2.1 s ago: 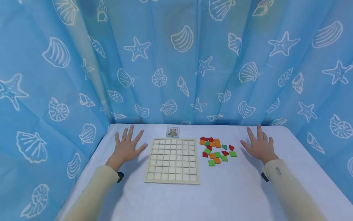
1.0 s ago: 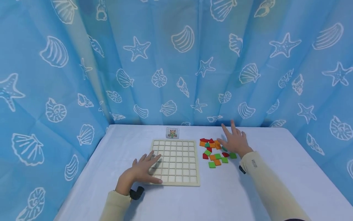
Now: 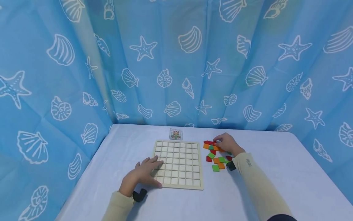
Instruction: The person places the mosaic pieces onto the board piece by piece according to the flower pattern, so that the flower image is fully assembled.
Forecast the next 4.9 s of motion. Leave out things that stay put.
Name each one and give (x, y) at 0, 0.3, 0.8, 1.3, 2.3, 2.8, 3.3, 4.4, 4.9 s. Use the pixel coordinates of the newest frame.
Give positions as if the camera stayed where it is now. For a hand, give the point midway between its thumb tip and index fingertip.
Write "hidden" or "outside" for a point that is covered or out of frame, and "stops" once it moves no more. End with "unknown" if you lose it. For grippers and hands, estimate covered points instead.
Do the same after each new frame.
red quarter-circle mosaic piece: (215, 144) (215, 143) (217, 142) (210, 137) (187, 145) (183, 149) stops
right hand: (215, 142) (216, 141) (217, 140) (210, 136) (187, 144) (185, 146) stops

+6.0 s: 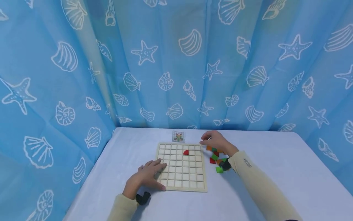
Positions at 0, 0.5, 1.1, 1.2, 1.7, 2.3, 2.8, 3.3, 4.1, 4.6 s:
red triangle mosaic piece: (213, 144) (213, 144) (213, 144) (213, 144) (214, 143) (214, 143) (215, 142) (216, 141) (210, 135) (202, 138)
right hand: (203, 140) (212, 138) (215, 141) (214, 141) (214, 142) (215, 142) (215, 141) (216, 141) (210, 134) (201, 139)

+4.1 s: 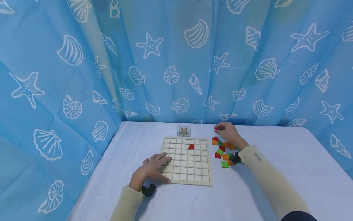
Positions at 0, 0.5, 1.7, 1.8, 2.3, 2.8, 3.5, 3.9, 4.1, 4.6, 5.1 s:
red triangle mosaic piece: (216, 130) (207, 133) (185, 143) stops
right hand: (216, 129) (206, 133) (188, 142) (187, 143) (187, 144) (186, 145) (186, 144) (186, 144) (187, 143) (193, 137) (204, 134)

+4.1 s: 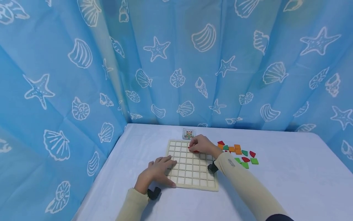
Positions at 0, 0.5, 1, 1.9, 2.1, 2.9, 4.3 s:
right hand: (192, 146) (199, 140) (209, 138) (228, 138) (233, 138) (248, 147) (220, 158)

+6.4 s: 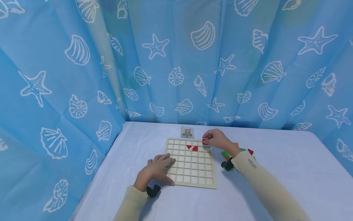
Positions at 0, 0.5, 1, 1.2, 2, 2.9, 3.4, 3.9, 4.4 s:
red quarter-circle mosaic piece: (205, 142) (194, 140) (184, 143) (182, 146) stops
right hand: (205, 139) (195, 138) (186, 141) (184, 142) (184, 145) (196, 144) (205, 142) (214, 141) (219, 143)

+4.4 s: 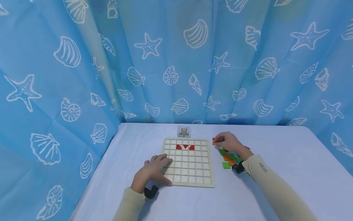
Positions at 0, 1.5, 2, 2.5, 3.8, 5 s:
orange square mosaic piece: (215, 142) (215, 143) (215, 143) (215, 142) (205, 139) (191, 142)
right hand: (215, 142) (215, 142) (215, 142) (214, 141) (204, 138) (190, 141)

